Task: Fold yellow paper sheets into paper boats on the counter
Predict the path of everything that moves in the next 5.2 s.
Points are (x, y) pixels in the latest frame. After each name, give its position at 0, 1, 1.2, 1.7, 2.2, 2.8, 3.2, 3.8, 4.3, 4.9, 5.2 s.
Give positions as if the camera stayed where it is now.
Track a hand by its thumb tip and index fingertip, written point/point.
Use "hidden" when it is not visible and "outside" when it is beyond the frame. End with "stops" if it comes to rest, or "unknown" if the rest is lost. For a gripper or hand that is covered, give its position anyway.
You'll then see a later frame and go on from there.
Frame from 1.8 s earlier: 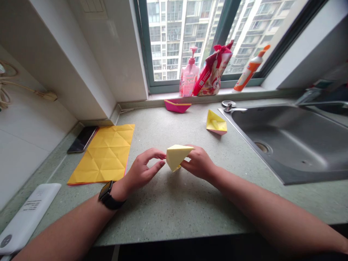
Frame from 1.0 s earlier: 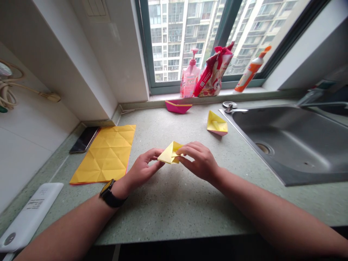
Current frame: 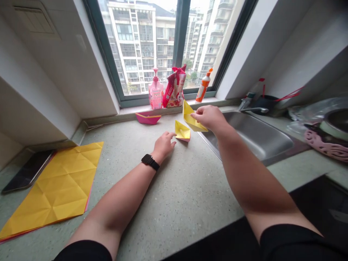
yellow paper boat: (192, 119) (192, 127) (191, 128) (192, 128) (189, 132) (185, 133) (182, 132) stops
left hand: (175, 143)/(177, 137) (180, 137)/(181, 138) (180, 137)/(181, 138) (181, 138)/(182, 138) (181, 138)/(181, 138) (178, 140)/(179, 139) (176, 139)/(178, 140) (168, 134)/(173, 130) (164, 127)/(163, 129) (126, 135)/(125, 134) (86, 156)/(84, 157)
right hand: (192, 116)/(195, 120) (188, 125)/(194, 127) (188, 126)/(194, 127) (188, 124)/(195, 127) (186, 130)/(190, 132) (181, 136)/(185, 137) (180, 134)/(185, 133) (181, 126)/(187, 130) (177, 112)/(179, 121) (146, 146)/(153, 155) (145, 148)/(153, 154)

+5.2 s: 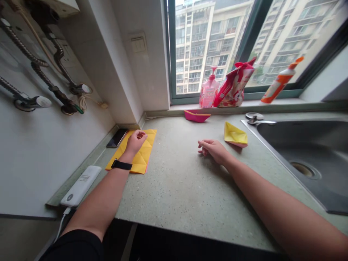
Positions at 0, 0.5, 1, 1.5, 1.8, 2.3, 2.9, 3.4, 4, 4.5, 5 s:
creased yellow paper sheet: (136, 153) (134, 150) (133, 150) (163, 159) (177, 167) (189, 157) (188, 153) (185, 145) (188, 159) (185, 150) (188, 158)
left hand: (147, 137)/(145, 137) (153, 148)/(148, 146) (147, 144)/(146, 147) (175, 160)/(176, 161) (177, 169)/(184, 161) (172, 191)/(180, 168) (171, 163)/(172, 167) (165, 153)/(166, 150) (163, 150)/(166, 147) (163, 145)/(165, 148) (169, 161)/(168, 154)
right hand: (194, 140)/(200, 149) (195, 142)/(200, 150) (194, 143)/(199, 151) (186, 150)/(189, 157) (190, 156)/(188, 154) (204, 145)/(206, 135) (200, 142)/(197, 146) (197, 153)/(194, 150) (197, 149)/(194, 147) (199, 145)/(195, 148) (204, 150)/(205, 143)

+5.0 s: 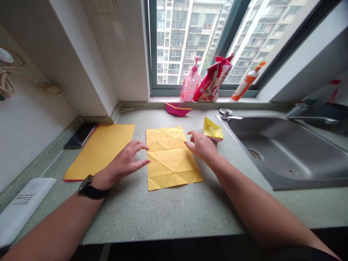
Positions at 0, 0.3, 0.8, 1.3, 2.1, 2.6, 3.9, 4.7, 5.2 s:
creased yellow paper sheet: (170, 155) (168, 155) (169, 153) (156, 143) (167, 150) (165, 149) (165, 151) (162, 150) (160, 147)
left hand: (149, 161)/(148, 152) (149, 195)/(160, 167) (151, 178)/(149, 181) (129, 135)/(126, 138) (157, 166)/(163, 158) (166, 183)/(173, 165) (154, 170)/(156, 173) (156, 167)/(159, 162) (152, 158)/(155, 160)
right hand: (185, 144)/(186, 138) (178, 151)/(174, 148) (177, 150)/(175, 147) (185, 143)/(174, 146) (181, 152)/(182, 140) (167, 160)/(164, 154) (182, 166)/(171, 151) (178, 167)/(171, 151) (175, 170)/(168, 150)

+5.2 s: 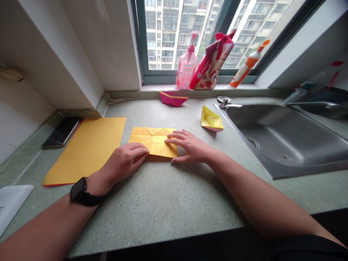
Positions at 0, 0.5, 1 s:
right hand: (172, 164)/(163, 143) (175, 143)/(168, 141) (174, 142)/(170, 135)

